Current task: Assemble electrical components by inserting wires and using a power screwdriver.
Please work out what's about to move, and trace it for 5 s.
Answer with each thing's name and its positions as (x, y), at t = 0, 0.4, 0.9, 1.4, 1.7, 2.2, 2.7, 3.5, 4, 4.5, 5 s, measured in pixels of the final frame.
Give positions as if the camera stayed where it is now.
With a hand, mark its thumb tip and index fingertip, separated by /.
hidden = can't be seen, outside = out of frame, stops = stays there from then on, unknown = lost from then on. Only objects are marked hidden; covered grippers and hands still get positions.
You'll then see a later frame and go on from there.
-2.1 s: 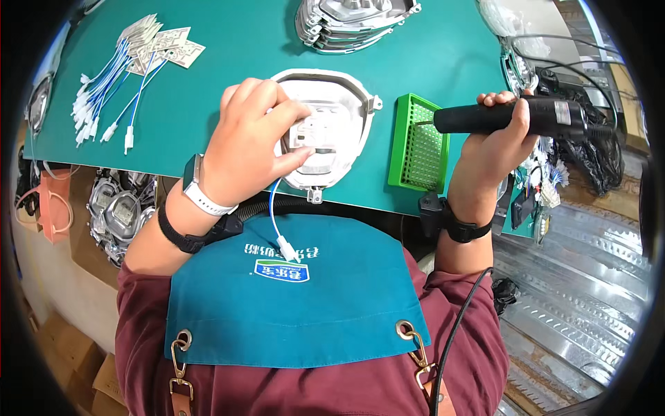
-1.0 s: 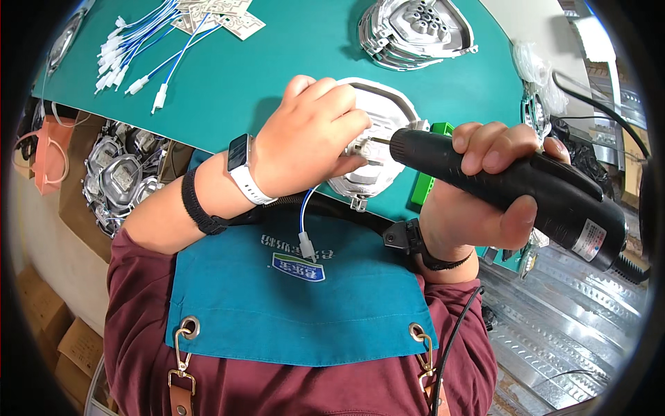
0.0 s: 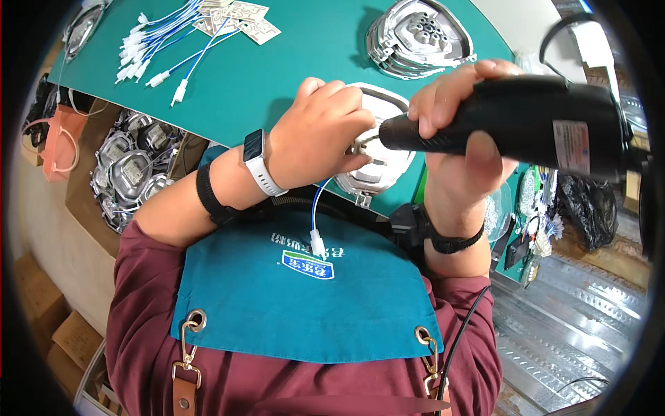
black power screwdriver: (509, 125) (545, 218) (543, 219) (534, 168) (529, 164) (528, 155) (522, 161) stops
silver reflector housing: (369, 138) (369, 138) (369, 138) (357, 143) (355, 141) (367, 131) (121, 99) (92, 159) (134, 173) (127, 188) (127, 188)
left hand: (358, 157)/(366, 131) (370, 154)/(384, 123) (376, 141)/(389, 106) (358, 93)/(366, 88) (358, 92)/(361, 91) (360, 76)/(358, 84) (166, 35)/(194, 42) (99, 180)/(102, 181) (137, 172)/(122, 170) (136, 204)/(126, 206) (206, 161)/(205, 164)
right hand: (476, 148)/(484, 57) (580, 256)/(591, 203) (566, 235)/(576, 203) (540, 158)/(550, 144) (534, 155)/(544, 139) (527, 142)/(540, 142) (529, 153)/(539, 143) stops

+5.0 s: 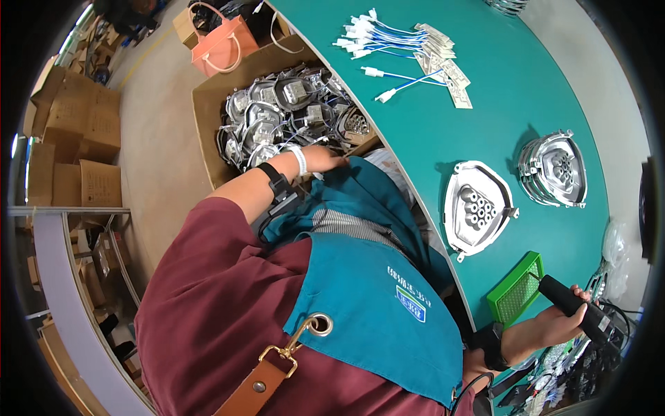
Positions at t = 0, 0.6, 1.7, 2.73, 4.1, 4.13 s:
black power screwdriver: (577, 309) (573, 313) (580, 285) (577, 216) (584, 297) (585, 297)
white circuit board with blue wire: (454, 76) (454, 76) (481, 215) (479, 213) (492, 233) (492, 233)
left hand: (344, 161)/(339, 162) (433, 138)/(445, 124) (465, 222)/(487, 206) (467, 224)/(485, 208) (473, 238)/(493, 223) (473, 238)/(493, 223)
right hand: (584, 305)/(594, 295) (578, 307)/(594, 301) (600, 300)/(616, 259) (549, 202)/(574, 180) (594, 282)/(599, 285) (593, 282)/(599, 287)

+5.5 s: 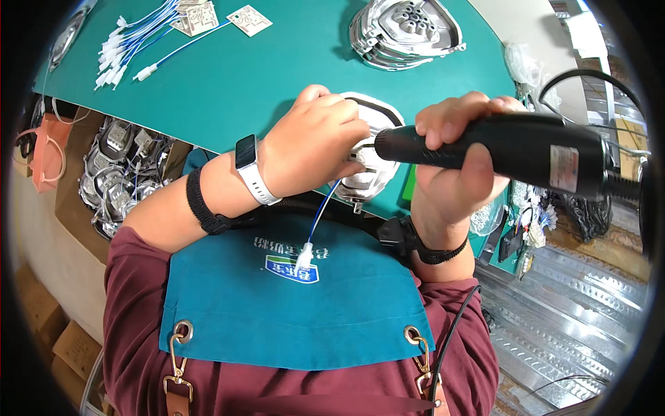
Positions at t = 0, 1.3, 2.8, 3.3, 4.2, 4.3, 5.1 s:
black power screwdriver: (494, 148) (479, 222) (469, 213) (466, 210) (469, 215) (468, 214) (506, 236)
silver reflector housing: (362, 146) (191, 187) hidden hidden hidden hidden hidden
silver reflector housing: (412, 25) (412, 25) (402, 22) (359, 78) (382, 81) (383, 82) (377, 115)
stack of silver reflector housings: (402, 35) (402, 35) (402, 34) (361, 90) (362, 93) (362, 93) (366, 122)
bunch of wired circuit boards: (152, 33) (152, 33) (152, 33) (152, 33) (152, 33) (152, 33) (169, 20)
left hand: (352, 165)/(364, 138) (183, 197)/(195, 154) (355, 50)/(327, 45) (316, 156)/(296, 152) (338, 157)/(380, 135) (338, 154)/(380, 136) (165, 20)/(153, 2)
right hand: (477, 150)/(502, 94) (496, 228)/(489, 197) (483, 213)/(472, 188) (485, 208)/(476, 183) (492, 212)/(483, 187) (492, 212)/(483, 187) (531, 246)/(531, 213)

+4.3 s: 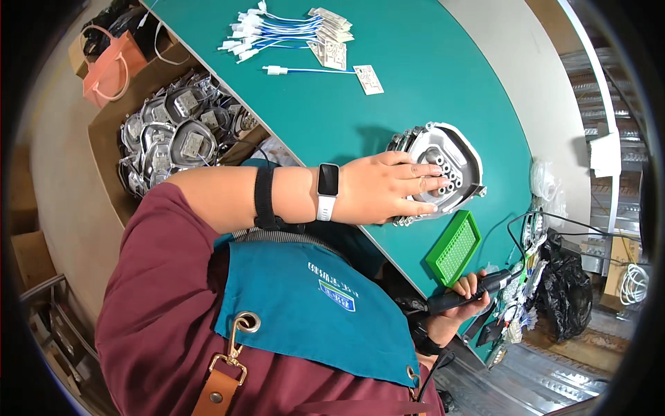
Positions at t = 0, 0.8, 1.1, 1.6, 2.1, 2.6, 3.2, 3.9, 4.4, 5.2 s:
black power screwdriver: (468, 291) (496, 310) (492, 302) (519, 295) (514, 293) (530, 254) (526, 239) (527, 246) (527, 310) (524, 269)
silver reflector housing: (445, 170) (440, 192) stops
stack of silver reflector housings: (434, 174) (432, 196) stops
white circuit board with blue wire: (368, 79) (368, 79) (368, 79) (390, 124) (396, 114) (368, 109) stops
bunch of wired circuit boards: (290, 33) (300, 33) (318, 41) (357, 96) (360, 106) (323, 85) stops
white circuit board with blue wire: hidden hidden hidden hidden hidden (320, 1) (212, 1) (411, 93) (439, 194) (438, 195)
left hand: (396, 211)/(434, 208) (299, 32)/(293, 8) (302, 79)/(320, 46) (368, 113)/(399, 104) (381, 103)/(397, 95) (308, 26)/outside (205, 28)/outside (391, 90)/(397, 42) (417, 196)/(443, 180) (413, 202)/(443, 183)
right hand: (488, 293)/(485, 271) (515, 320)/(519, 295) (509, 309)/(512, 281) (539, 304)/(544, 277) (521, 294)/(536, 274) (536, 245)/(550, 239) (531, 232)/(542, 221) (527, 234)/(545, 230) (542, 368)/(578, 313) (540, 316)/(574, 252)

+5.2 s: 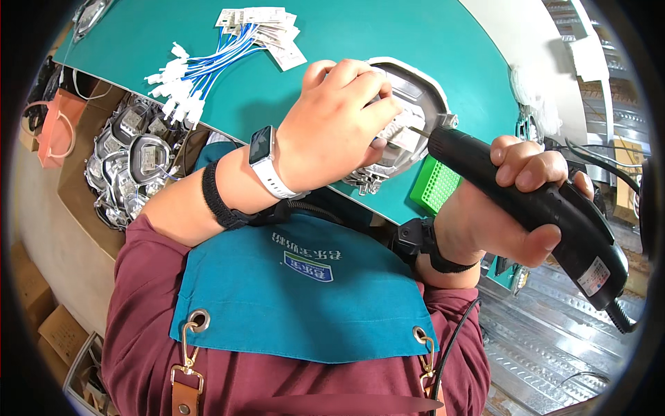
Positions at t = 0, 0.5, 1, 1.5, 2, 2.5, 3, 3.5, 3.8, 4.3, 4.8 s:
black power screwdriver: (528, 204) (535, 177) (570, 205) (526, 147) (528, 151) (540, 209) (531, 191) (557, 161) (575, 277) (530, 271) (527, 235)
silver reflector housing: (400, 116) (400, 116) (400, 116) (400, 116) (400, 116) (400, 116) (400, 116) (400, 116) (400, 116) (134, 102) hidden
right hand: (558, 272)/(592, 175) (548, 236)/(576, 123) (601, 239)/(608, 189) (533, 136)/(537, 128) (531, 137)/(538, 139) (578, 274)/(596, 198) (563, 232)/(579, 151) (528, 156)/(549, 100) (580, 323)/(611, 248) (543, 287)/(553, 251) (523, 238)/(532, 207)

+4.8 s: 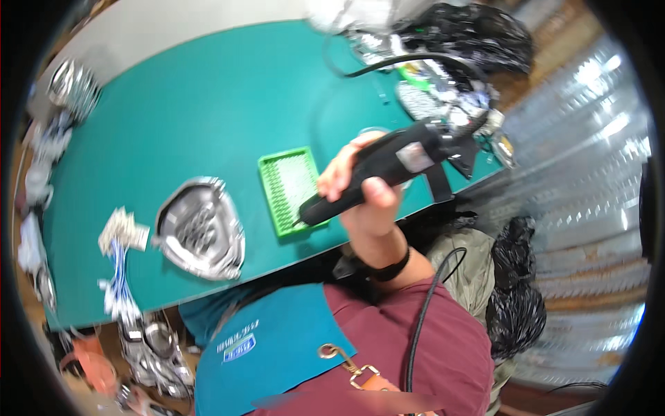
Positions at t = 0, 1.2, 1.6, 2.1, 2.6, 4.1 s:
black power screwdriver: (379, 171) (404, 190) (394, 181) (376, 182) (357, 198) (249, 245)
white circuit board with blue wire: hidden hidden (118, 219) (111, 220) (37, 239) (202, 231)
left hand: (115, 308)/(107, 291) (122, 229)/(121, 196) (120, 232)/(113, 201) (109, 236)/(104, 212) (42, 238)/(28, 230) (211, 243)/(192, 222)
right hand: (369, 185)/(360, 137) (407, 205)/(371, 160) (401, 193)/(364, 153) (378, 202)/(342, 154) (372, 198)/(357, 135) (294, 305)/(229, 169)

